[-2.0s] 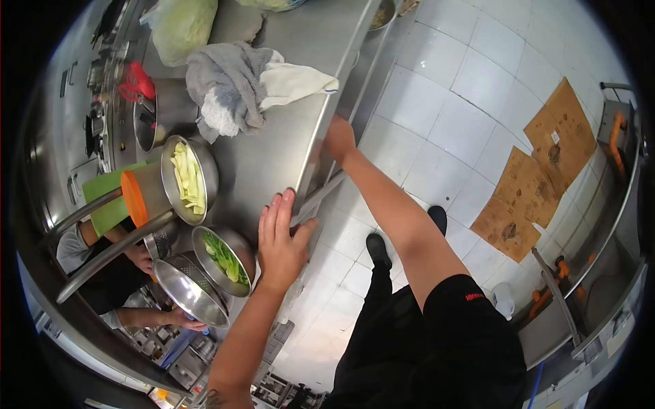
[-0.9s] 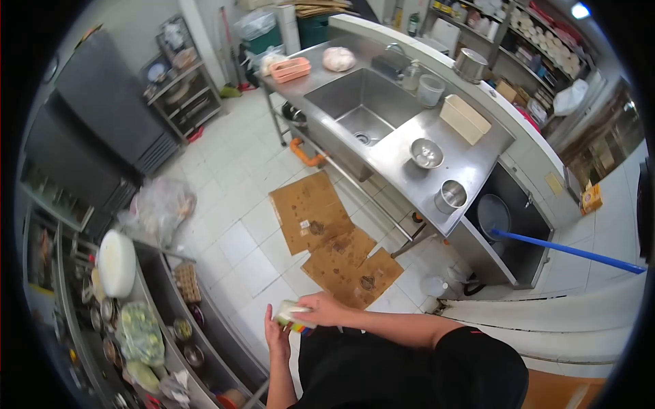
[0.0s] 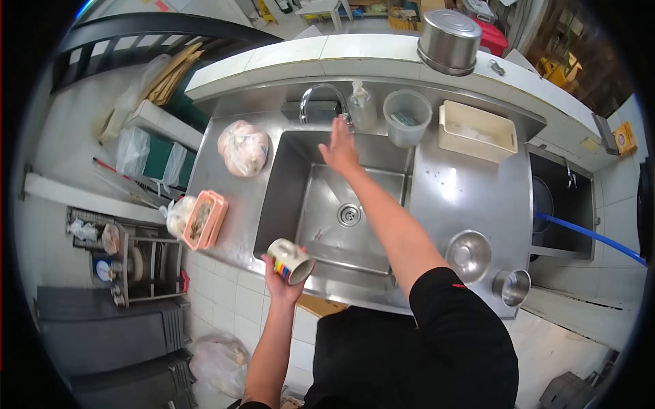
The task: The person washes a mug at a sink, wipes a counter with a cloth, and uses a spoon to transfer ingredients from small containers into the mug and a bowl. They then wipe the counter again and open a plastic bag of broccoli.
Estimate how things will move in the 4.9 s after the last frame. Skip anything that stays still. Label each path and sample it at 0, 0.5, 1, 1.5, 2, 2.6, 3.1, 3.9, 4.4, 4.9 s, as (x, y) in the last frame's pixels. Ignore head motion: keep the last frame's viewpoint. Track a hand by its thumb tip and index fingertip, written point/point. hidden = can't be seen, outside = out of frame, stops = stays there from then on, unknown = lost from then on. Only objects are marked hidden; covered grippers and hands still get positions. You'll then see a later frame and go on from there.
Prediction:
rainbow-striped mug: (290, 262) (338, 160) (333, 171) (328, 165) (318, 166) (326, 162) (321, 159) (330, 215) (313, 244) (496, 382)
left hand: (262, 256)/(287, 244) (324, 151)/(338, 154) (320, 164)/(330, 167) (313, 157)/(326, 158) (303, 151)/(319, 156) (313, 155)/(319, 156) (315, 155)/(311, 150) (323, 201)/(330, 182) (325, 238)/(325, 227) (510, 384)/(510, 368)
right hand: (324, 142)/(339, 119) (325, 160)/(326, 163) (318, 163)/(323, 173) (312, 159)/(321, 167) (301, 167)/(313, 177) (311, 161)/(319, 167) (331, 147)/(329, 152) (354, 214)/(343, 213) (367, 336)/(380, 324) outside

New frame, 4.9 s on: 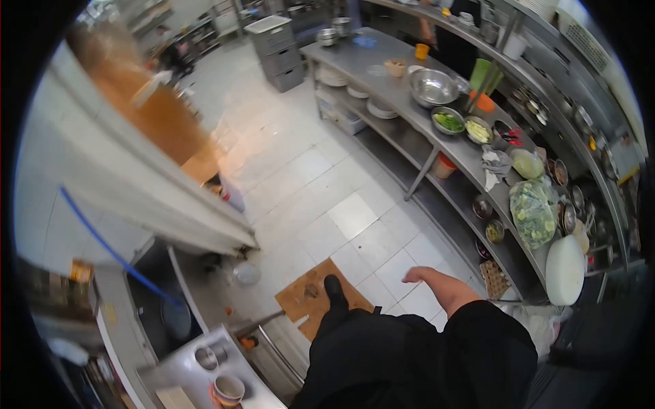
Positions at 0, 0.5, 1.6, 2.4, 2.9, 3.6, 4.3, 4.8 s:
rainbow-striped mug: (227, 392) (258, 154) (339, 55) (365, 54) (373, 48) stops
blue cloth: (364, 41) (364, 41) (364, 41) (365, 47) (341, 57) (381, 87) (342, 62) (346, 64)
left hand: (214, 391)/(216, 380) (263, 145)/(262, 145) (343, 48)/(347, 55) (364, 45)/(367, 42) (332, 53)/(339, 52) (379, 82)/(386, 78) (347, 43)/(344, 46) (348, 44)/(351, 47)
right hand: (404, 283)/(406, 280) (411, 246)/(413, 252) (347, 46)/(351, 47) (365, 51)/(367, 55) (371, 42)/(376, 48) (355, 123)/(355, 128) (369, 145)/(376, 153) (342, 42)/(345, 41)

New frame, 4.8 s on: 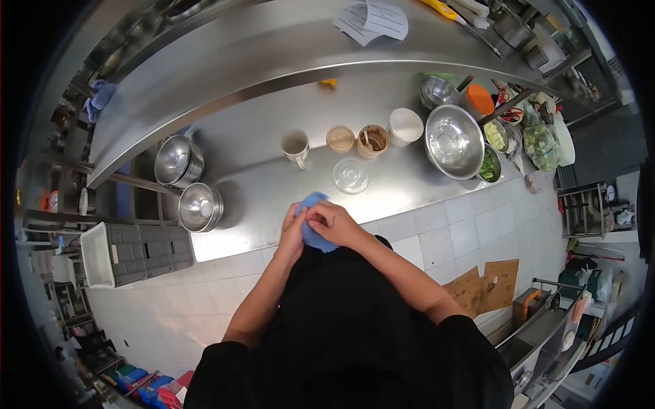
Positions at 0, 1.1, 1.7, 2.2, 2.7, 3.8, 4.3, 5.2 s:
blue cloth: (316, 222) (262, 212) stops
brown paper cup of brown powder: (372, 141) (370, 187) (370, 171) (360, 163) (341, 159) (303, 164) (293, 164) (272, 191)
small plastic spoon: (366, 139) (364, 185) (364, 162) (356, 158) (349, 154) (320, 166) (313, 165) (308, 136)
left hand: (304, 209)/(308, 203) (360, 164)/(379, 159) (363, 165)/(371, 141) (357, 163)/(358, 135) (323, 149)/(330, 129) (278, 166)/(281, 152) (266, 168)/(271, 157) (252, 196)/(263, 182)
right hand: (312, 229)/(308, 218) (440, 224)/(437, 182) (391, 164)/(393, 157) (373, 164)/(375, 159) (377, 158)/(381, 158) (336, 159)/(338, 164) (321, 158)/(322, 163) (313, 132)/(313, 135)

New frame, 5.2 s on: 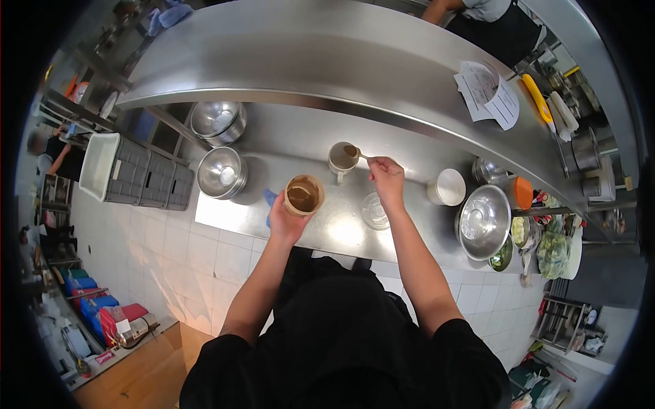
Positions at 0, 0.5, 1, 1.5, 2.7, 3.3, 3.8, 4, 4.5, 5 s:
brown paper cup of brown powder: (303, 195) (294, 204) (370, 202) (427, 148) (422, 144) stops
white tub of white powder: (447, 188) (447, 188) (447, 188) (447, 188) (393, 200) (335, 203) (335, 199) stops
small plastic spoon: (357, 153) (354, 163) (413, 205) (459, 301) (413, 213) (340, 202) (352, 161) (350, 156) (344, 199) (351, 178)
left hand: (282, 192)/(299, 183) (275, 200)/(294, 191) (355, 186)/(369, 184) (419, 127)/(418, 133) (376, 201)/(373, 196) (317, 207)/(313, 204) (315, 200)/(313, 200) stops
right hand: (370, 160)/(368, 163) (363, 165)/(364, 165) (426, 219)/(422, 221) (465, 313)/(461, 315) (428, 223)/(427, 224) (358, 203)/(357, 203) (373, 165)/(370, 167) (363, 162)/(363, 160) (352, 199)/(354, 198) (371, 179)/(369, 180)

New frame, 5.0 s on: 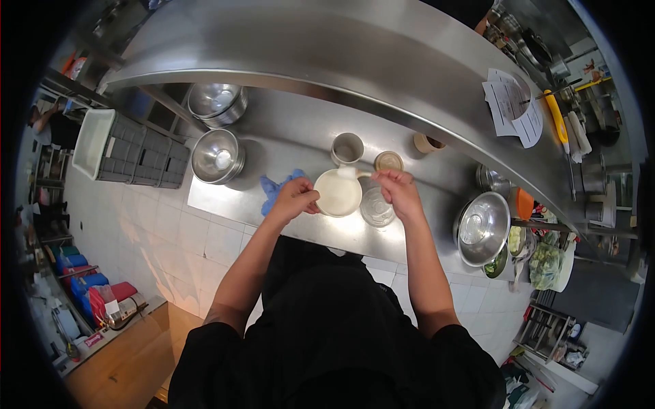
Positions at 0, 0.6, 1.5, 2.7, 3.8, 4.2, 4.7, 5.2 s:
white tub of white powder: (337, 192) (337, 193) (338, 196) (342, 197) (356, 200) (424, 202) (458, 165) (461, 164)
small plastic spoon: (355, 174) (354, 183) (360, 147) (353, 190) (369, 194) (463, 164) stops
left hand: (318, 193)/(314, 193) (317, 194)/(313, 193) (317, 197)/(315, 196) (323, 198)/(320, 197) (337, 201)/(334, 199) (411, 200)/(408, 200) (454, 174)/(451, 174) (369, 226)/(371, 214)
right hand: (376, 176)/(373, 177) (368, 183)/(368, 182) (381, 154)/(379, 154) (377, 193)/(375, 194) (389, 206)/(391, 204) (445, 227)/(452, 218) (428, 320)/(430, 318) (408, 323)/(406, 325)

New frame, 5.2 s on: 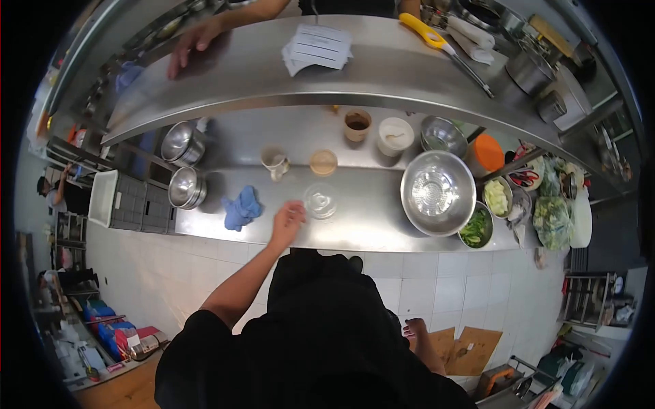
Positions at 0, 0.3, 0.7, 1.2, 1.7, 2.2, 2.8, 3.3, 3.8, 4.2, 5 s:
rainbow-striped mug: (274, 161) (274, 161) (281, 162) (359, 170) stops
blue cloth: (242, 209) (242, 209) (242, 209) (242, 209) (242, 209) (242, 209) (242, 209) (242, 209) (242, 209) (242, 209) (258, 158)
left hand: (301, 215)/(301, 204) (276, 173)/(277, 175) (281, 176)/(285, 184) (355, 183)/(357, 192) (326, 215)/(314, 193) (317, 208)/(309, 206) (379, 172)/(378, 159) (410, 205)/(407, 194) (295, 302)/(287, 284) (256, 255)/(247, 234) (247, 163)/(247, 149)
right hand: (405, 321)/(404, 324) (403, 280)/(402, 279) (339, 355)/(339, 356) (328, 378)/(329, 377) (366, 382)/(364, 381) (405, 359)/(402, 358) (389, 335)/(387, 335) (411, 351)/(408, 351) (446, 314)/(443, 314) (434, 304)/(432, 303) (376, 345)/(374, 347)

